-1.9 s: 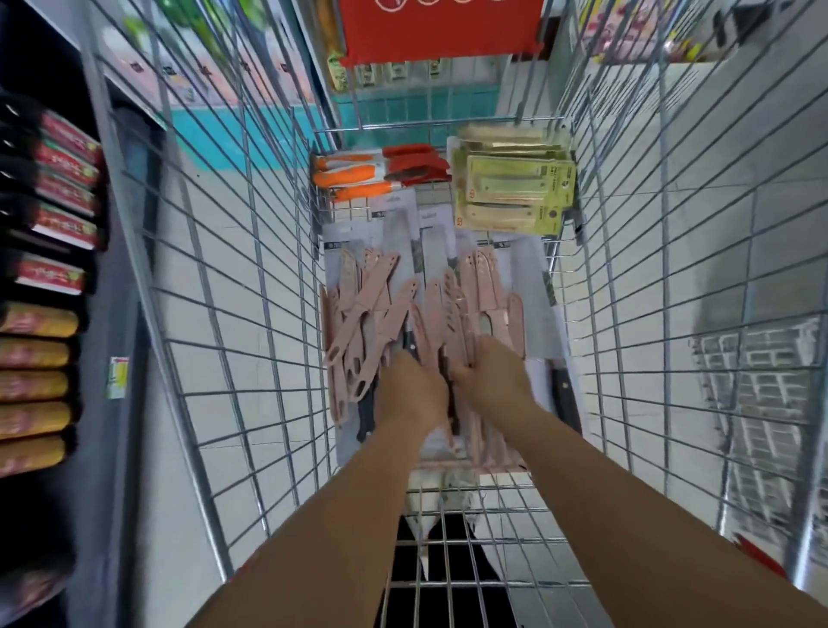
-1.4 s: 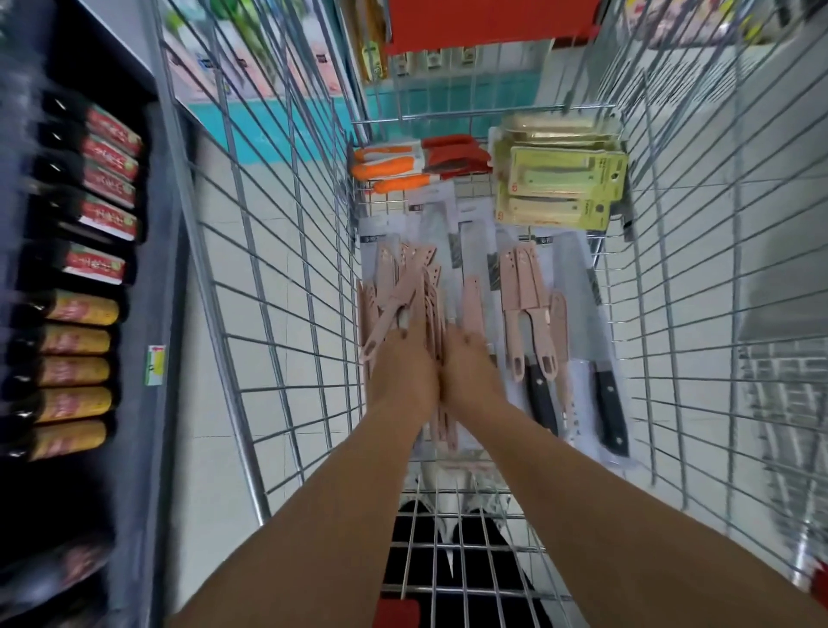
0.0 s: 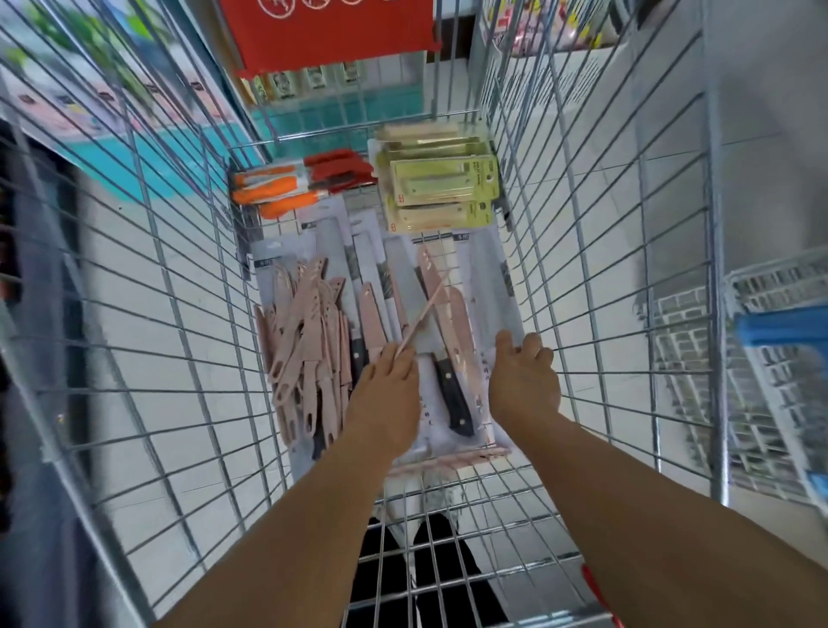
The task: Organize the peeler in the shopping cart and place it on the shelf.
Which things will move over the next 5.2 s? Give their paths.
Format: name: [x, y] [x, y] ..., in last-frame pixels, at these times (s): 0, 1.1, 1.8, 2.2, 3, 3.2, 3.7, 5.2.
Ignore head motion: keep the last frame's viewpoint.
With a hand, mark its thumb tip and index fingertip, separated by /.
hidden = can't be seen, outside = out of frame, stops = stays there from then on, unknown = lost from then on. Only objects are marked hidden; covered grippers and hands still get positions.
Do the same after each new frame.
pink sheathed knife: [420, 317] [390, 312] [308, 344] hidden hidden hidden hidden hidden
pink sheathed knife: [450, 317] [438, 300] [339, 335] hidden hidden hidden hidden hidden
packaged black-handled kitchen knife: [427, 330] [427, 330] [427, 330] [427, 330] [438, 328] [446, 325] [498, 323] [470, 331]
packaged black-handled kitchen knife: [376, 291] [376, 291] [376, 291] [376, 291] [376, 291] [376, 291] [376, 291] [363, 326]
left hand: [404, 394]/[413, 344] [386, 361]/[397, 344] [311, 378]/[325, 375] [344, 382]/[354, 326] [436, 386]/[424, 341] [464, 387]/[456, 344] [491, 395]/[487, 335] [369, 384]/[370, 336]
right hand: [508, 383]/[507, 331] [455, 339]/[465, 330] [344, 368]/[345, 371] [374, 368]/[372, 340] [461, 413]/[475, 336] [476, 415]/[490, 343] [499, 396]/[520, 341] [391, 385]/[404, 371]

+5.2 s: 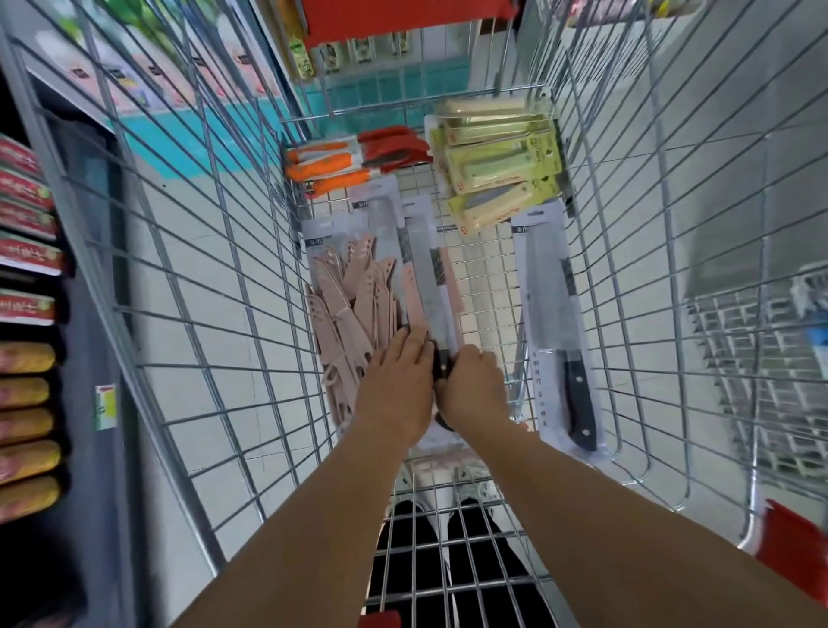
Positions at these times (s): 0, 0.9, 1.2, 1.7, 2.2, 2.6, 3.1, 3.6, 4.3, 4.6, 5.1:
bunch of pink sheathed knives: [352, 324] [348, 318] [351, 337] [351, 337] [351, 337] [350, 312] [339, 305] [348, 310] [353, 331] [353, 331] [351, 321]
packaged black-handled kitchen knife: [433, 311] [425, 298] [472, 302] [517, 320] [502, 322] [462, 308] [462, 308] [462, 308] [497, 310] [490, 316] [489, 304]
packaged black-handled kitchen knife: [388, 259] [388, 259] [388, 259] [388, 259] [388, 259] [388, 259] [383, 273] [430, 282] [528, 315] [527, 313] [534, 306]
left hand: [427, 370]/[428, 321] [404, 380]/[394, 332] [462, 354]/[450, 315] [499, 400]/[508, 355] [477, 400]/[490, 353] [399, 373]/[403, 327] [371, 388]/[366, 323] [381, 379]/[367, 326] [516, 389]/[510, 337] [466, 385]/[466, 322] [431, 354]/[454, 302]
right hand: [446, 372]/[458, 358] [444, 370]/[459, 351] [468, 368]/[485, 360] [508, 408]/[539, 337] [498, 395]/[513, 341] [415, 382]/[421, 335] [392, 358]/[415, 318] [466, 389]/[478, 308] [529, 399]/[568, 351] [499, 388]/[512, 318] [476, 380]/[466, 320]

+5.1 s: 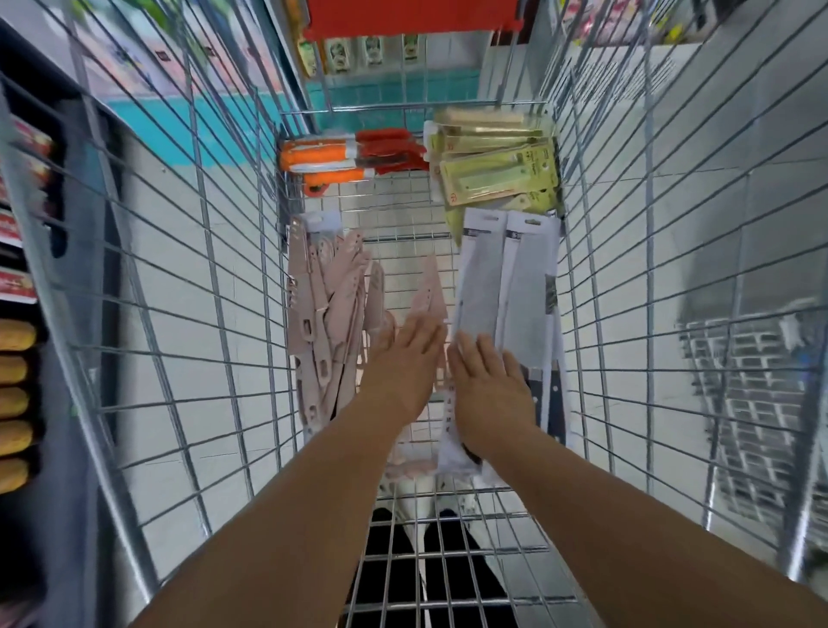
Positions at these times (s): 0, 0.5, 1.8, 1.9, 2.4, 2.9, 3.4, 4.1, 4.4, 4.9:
bunch of pink sheathed knives: [336, 324] [343, 314] [338, 313] [342, 316] [350, 310] [365, 322] [363, 314] [358, 322] [370, 318] [381, 310]
packaged black-handled kitchen knife: [323, 230] [323, 230] [323, 230] [323, 230] [323, 230] [323, 230] [323, 230] [323, 337] [328, 329] [323, 323]
left hand: [417, 363]/[444, 311] [397, 370]/[410, 326] [376, 376]/[374, 342] [353, 381]/[333, 337] [338, 349]/[326, 301] [315, 283]/[306, 234] [333, 280]/[310, 220] [351, 387]/[322, 371] [369, 405]/[325, 381] [360, 384]/[355, 363]
right hand: [460, 393]/[454, 331] [456, 376]/[455, 325] [380, 342]/[374, 331] [376, 344]/[376, 321] [376, 360]/[362, 321] [363, 319]/[380, 265] [364, 307]/[370, 270] [355, 367]/[378, 299] [384, 357]/[388, 299] [394, 347]/[409, 288]

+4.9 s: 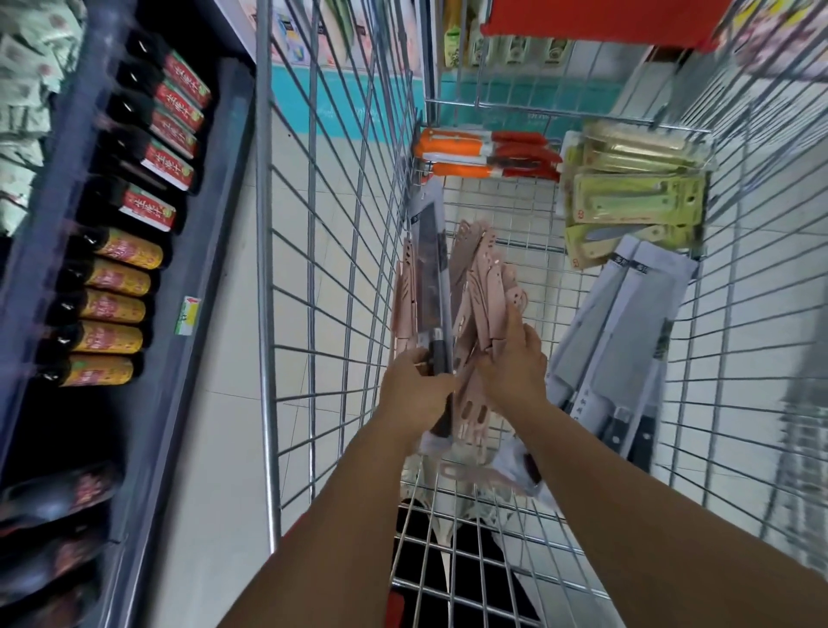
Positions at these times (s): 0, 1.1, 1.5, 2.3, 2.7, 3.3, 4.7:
bunch of pink sheathed knives: [481, 311] [445, 318] [445, 318] [446, 316] [443, 315] [445, 313] [436, 330]
packaged black-handled kitchen knife: [630, 356] [630, 356] [630, 356] [630, 356] [630, 356] [630, 356] [580, 360]
packaged black-handled kitchen knife: [433, 311] [506, 318] [608, 336] [641, 363] [641, 363] [641, 363] [636, 378]
left hand: [452, 377]/[451, 355] [509, 393]/[503, 355] [607, 425]/[583, 364] [431, 419]/[450, 348] [429, 414]/[429, 353] [470, 388]/[475, 350] [582, 409]/[580, 424]
right hand: [485, 350]/[514, 295] [505, 331]/[505, 326] [617, 359]/[649, 324] [494, 396]/[481, 334] [478, 409]/[470, 344] [526, 382]/[534, 327] [621, 441]/[655, 398]

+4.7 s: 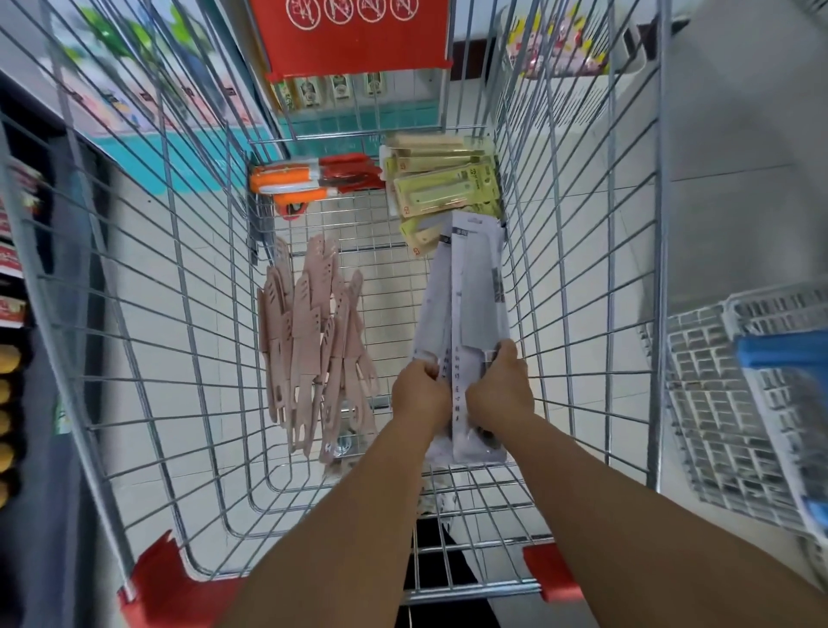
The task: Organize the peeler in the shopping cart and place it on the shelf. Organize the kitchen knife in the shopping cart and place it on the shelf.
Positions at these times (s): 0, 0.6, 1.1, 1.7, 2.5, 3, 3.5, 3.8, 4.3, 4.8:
packaged black-handled kitchen knife: [436, 330] [380, 317] outside hidden hidden hidden hidden hidden hidden hidden
packaged black-handled kitchen knife: [477, 330] [440, 311] [260, 136] hidden hidden hidden hidden hidden hidden hidden
left hand: [443, 369]/[445, 383] [370, 353]/[362, 343] outside unknown
right hand: [477, 386]/[498, 343] [450, 369]/[486, 300] [299, 286]/[378, 80] unknown

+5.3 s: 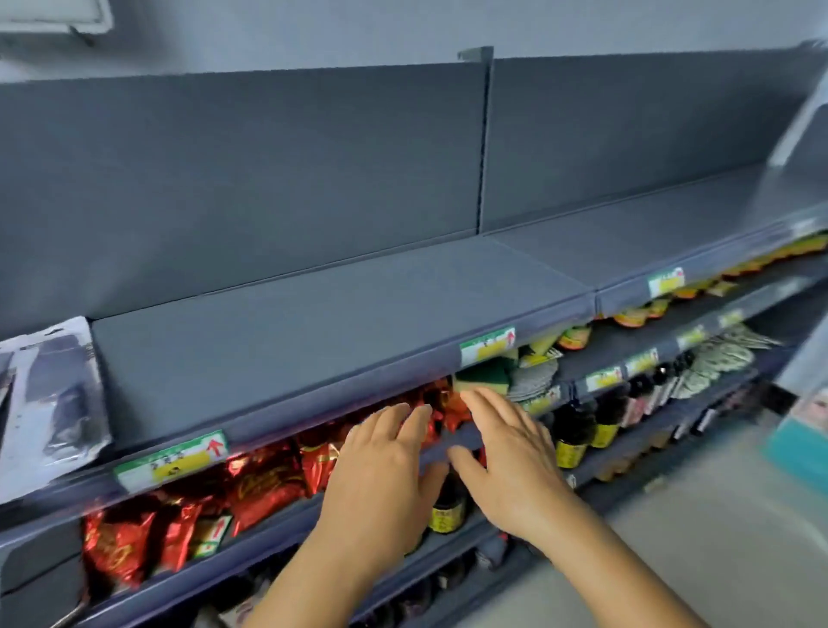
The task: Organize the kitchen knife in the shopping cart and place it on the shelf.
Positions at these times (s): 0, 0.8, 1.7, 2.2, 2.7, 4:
left hand: [447, 454]/[432, 396] outside outside outside outside outside
right hand: [448, 432]/[463, 371] outside outside outside outside outside

